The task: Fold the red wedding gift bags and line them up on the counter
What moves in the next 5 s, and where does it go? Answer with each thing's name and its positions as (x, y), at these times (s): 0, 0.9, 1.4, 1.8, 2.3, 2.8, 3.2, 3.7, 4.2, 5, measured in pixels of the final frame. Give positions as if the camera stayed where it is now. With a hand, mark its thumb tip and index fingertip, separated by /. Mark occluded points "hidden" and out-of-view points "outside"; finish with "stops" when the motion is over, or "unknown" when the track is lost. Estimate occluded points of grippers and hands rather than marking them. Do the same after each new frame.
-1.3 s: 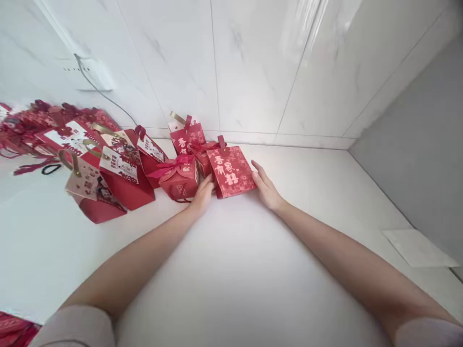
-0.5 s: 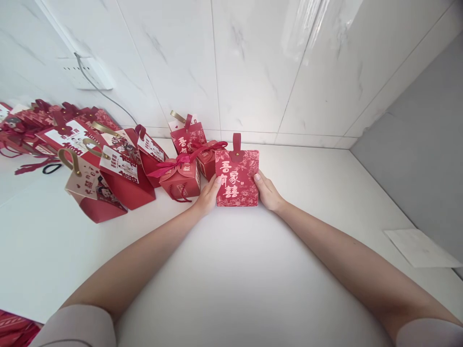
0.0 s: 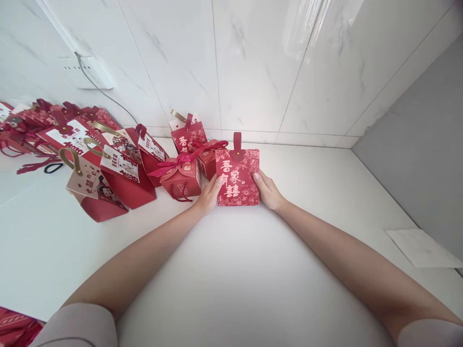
red floral gift bag with red loop: (238, 177) (250, 179) (253, 174) (258, 174) (257, 176) (252, 170) (238, 175) stops
left hand: (220, 177)/(228, 170) (235, 191)/(234, 178) (229, 188)/(233, 178) (235, 195)/(237, 180) (235, 193)/(236, 182) (228, 187)/(235, 174) (219, 187)/(235, 169) (231, 189)/(235, 167) stops
right hand: (254, 173)/(243, 170) (267, 165)/(269, 156) (265, 159)/(263, 169) (268, 156)/(263, 172) (270, 156)/(258, 165) unknown

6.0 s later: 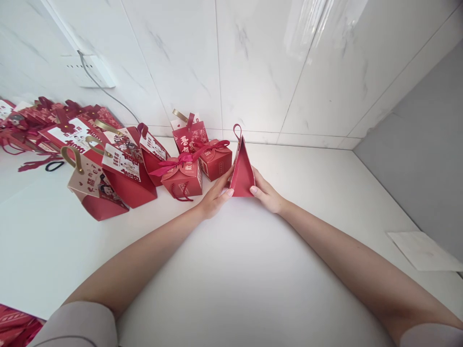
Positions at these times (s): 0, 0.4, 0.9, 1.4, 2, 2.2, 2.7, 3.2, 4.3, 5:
red floral gift bag with red loop: (242, 173) (242, 173) (242, 172) (241, 173) (237, 177) (238, 178) (237, 179) (240, 189) (240, 207) (226, 200)
left hand: (234, 190)/(237, 167) (233, 190)/(237, 167) (233, 190)/(236, 166) (232, 190)/(230, 164) (222, 176)/(223, 175) (222, 176)/(224, 176) (218, 174)/(222, 180) (223, 181)/(224, 180) (243, 195)/(237, 196) (216, 198)/(211, 176)
right hand: (250, 187)/(243, 162) (250, 187)/(243, 162) (250, 187)/(244, 162) (247, 188)/(241, 166) (253, 176)/(249, 167) (253, 177)/(245, 174) (253, 179)/(249, 183) (261, 174)/(253, 169) (241, 187)/(243, 191) (259, 177)/(239, 197)

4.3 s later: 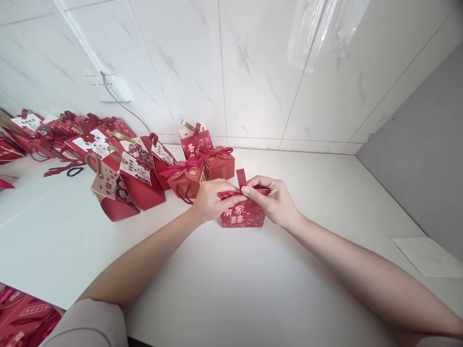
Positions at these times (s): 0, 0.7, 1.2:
red floral gift bag with red loop: (242, 208) (230, 203) (225, 208)
left hand: (246, 197)/(240, 199) (221, 201)/(216, 180) (221, 217)/(221, 191)
right hand: (243, 190)/(245, 194) (261, 181)/(242, 200) (248, 188)/(240, 184)

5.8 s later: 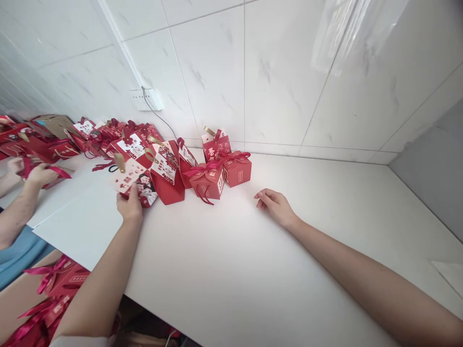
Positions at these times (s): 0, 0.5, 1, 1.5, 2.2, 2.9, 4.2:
cartoon couple gift bag with gold loop: hidden (199, 179) (255, 189) (258, 193) (261, 200) (267, 196) (247, 209)
right hand: (259, 193)/(255, 200) (267, 187)/(259, 189) (272, 180)/(261, 180) (274, 177)/(279, 164) (277, 171)/(266, 176) (267, 181)/(267, 197) (264, 192)/(261, 196)

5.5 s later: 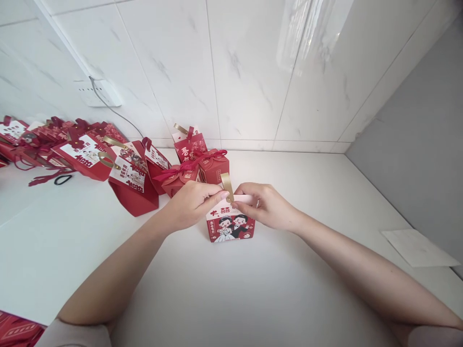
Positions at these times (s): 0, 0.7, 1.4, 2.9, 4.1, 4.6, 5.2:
cartoon couple gift bag with gold loop: (231, 220) (232, 221) (236, 224) (235, 220) (236, 190) stops
left hand: (227, 194)/(207, 207) (228, 195)/(209, 209) (236, 207)/(234, 212) (234, 198)/(230, 202) (228, 198)/(230, 186) (233, 207)/(232, 189) (233, 206)/(232, 188)
right hand: (237, 205)/(241, 208) (234, 205)/(242, 208) (241, 203)/(244, 204) (236, 206)/(240, 208) (242, 199)/(238, 184) stops

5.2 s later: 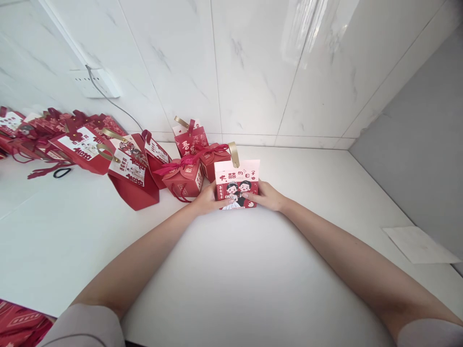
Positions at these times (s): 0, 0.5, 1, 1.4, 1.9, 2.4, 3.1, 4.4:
cartoon couple gift bag with gold loop: (237, 185) (237, 185) (237, 185) (237, 184) (234, 182) (236, 177) (246, 176) (241, 181)
left hand: (234, 201)/(233, 183) (234, 202)/(233, 184) (234, 201)/(233, 183) (222, 186)/(229, 177) (217, 182)/(228, 174) (221, 181)/(213, 162) (234, 205)/(226, 166) (239, 202)/(235, 180)
right hand: (244, 196)/(239, 180) (243, 196)/(238, 180) (243, 196)/(238, 180) (245, 194)/(239, 179) (248, 186)/(240, 178) (250, 179)/(244, 176) (259, 168)/(252, 169) (239, 199)/(250, 160)

